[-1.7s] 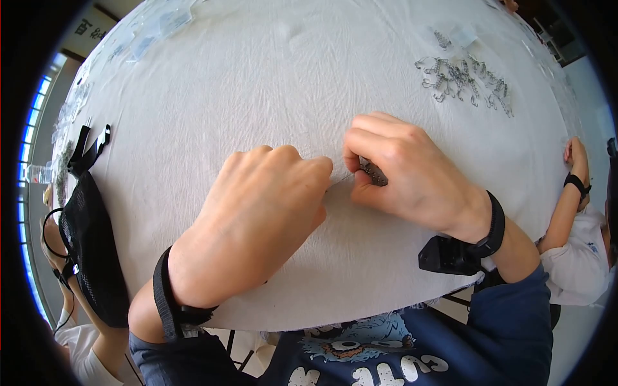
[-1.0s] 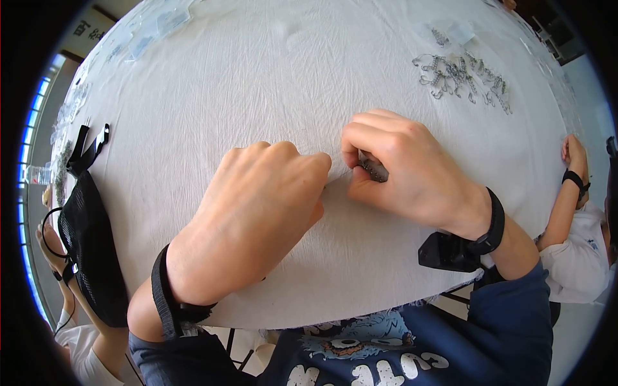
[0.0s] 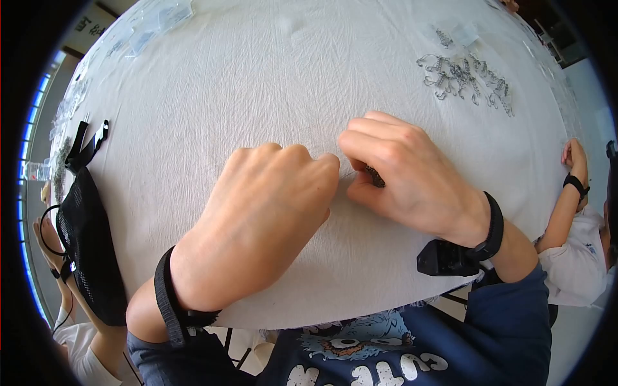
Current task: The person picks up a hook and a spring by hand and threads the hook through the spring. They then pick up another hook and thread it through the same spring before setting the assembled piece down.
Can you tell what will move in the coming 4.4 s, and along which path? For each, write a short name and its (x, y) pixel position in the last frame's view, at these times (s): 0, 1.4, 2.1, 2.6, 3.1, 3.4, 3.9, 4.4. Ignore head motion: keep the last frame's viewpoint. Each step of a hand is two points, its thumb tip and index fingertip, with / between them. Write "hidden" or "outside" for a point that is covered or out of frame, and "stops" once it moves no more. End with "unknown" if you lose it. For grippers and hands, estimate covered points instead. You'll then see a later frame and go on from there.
small metal coil spring: (375, 177) (388, 151) (384, 139) (385, 135) (384, 143) (382, 143) (381, 146) (386, 157)
fishing hook on thin line: hidden (379, 137) (385, 131) (387, 129) (403, 140) (403, 140) (403, 141) (420, 140)
left hand: (307, 194)/(308, 189) (336, 155)/(341, 142) (362, 142)/(360, 141) (370, 141)/(370, 140) (377, 126)/(375, 130) (375, 125)/(373, 129) (375, 127)/(375, 132) (384, 141)/(380, 145)
right hand: (361, 176)/(358, 166) (389, 160)/(405, 153) (391, 151)/(404, 147) (390, 143)/(410, 147) (412, 128)/(426, 125) (423, 141)/(425, 128) (412, 145)/(414, 138) (428, 141)/(432, 138)

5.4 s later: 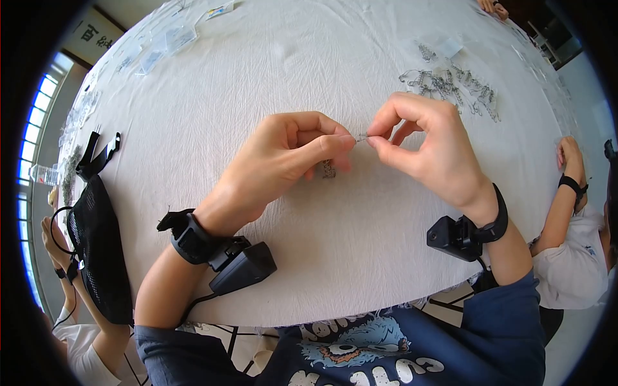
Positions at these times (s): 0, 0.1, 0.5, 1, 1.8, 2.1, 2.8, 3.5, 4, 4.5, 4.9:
small metal coil spring: (328, 168) (327, 169) (327, 177) (325, 175) (333, 152) (329, 140) (329, 168) (330, 185) (328, 169) (334, 143) (328, 127)
fishing hook on thin line: (364, 137) (365, 141) (358, 146) (360, 149) (367, 134) (372, 142) (367, 152) (365, 158) (368, 134) (371, 121) (362, 152)
fishing hook on thin line: (328, 176) (327, 177) hidden hidden (332, 176) (332, 170) hidden hidden (329, 174) (331, 171) (323, 152)
left hand: (343, 139)/(347, 147) (345, 141)/(349, 150) (349, 154)/(348, 164) (347, 150)/(344, 159) (338, 164)/(350, 141) (338, 151)/(342, 135) (338, 156)/(329, 150) (339, 162)/(326, 160) (333, 151)/(337, 128) (333, 152)/(341, 119) (326, 132)/(333, 101)
right hand: (376, 140)/(378, 137) (375, 144)/(380, 141) (373, 149)/(380, 147) (367, 148)/(368, 151) (373, 138)/(377, 138) (380, 145)/(385, 143) (372, 154)/(378, 153) (372, 163)/(376, 162) (376, 140)/(373, 143) (378, 126)/(374, 129) (368, 160)/(372, 156)

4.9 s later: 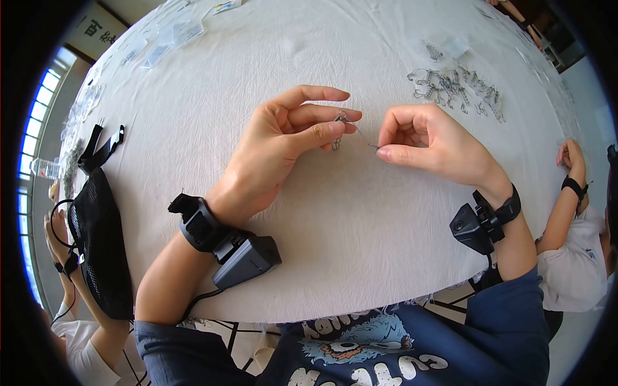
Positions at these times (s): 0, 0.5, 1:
small metal coil spring: (341, 121) (348, 121) (363, 136)
fishing hook on thin line: (336, 145) (341, 144) (354, 157)
left hand: (339, 126)/(346, 96) (344, 132)/(344, 107) (353, 145)/(350, 120)
right hand: (380, 155)/(383, 152) (382, 136)/(379, 132) (373, 141)/(363, 140)

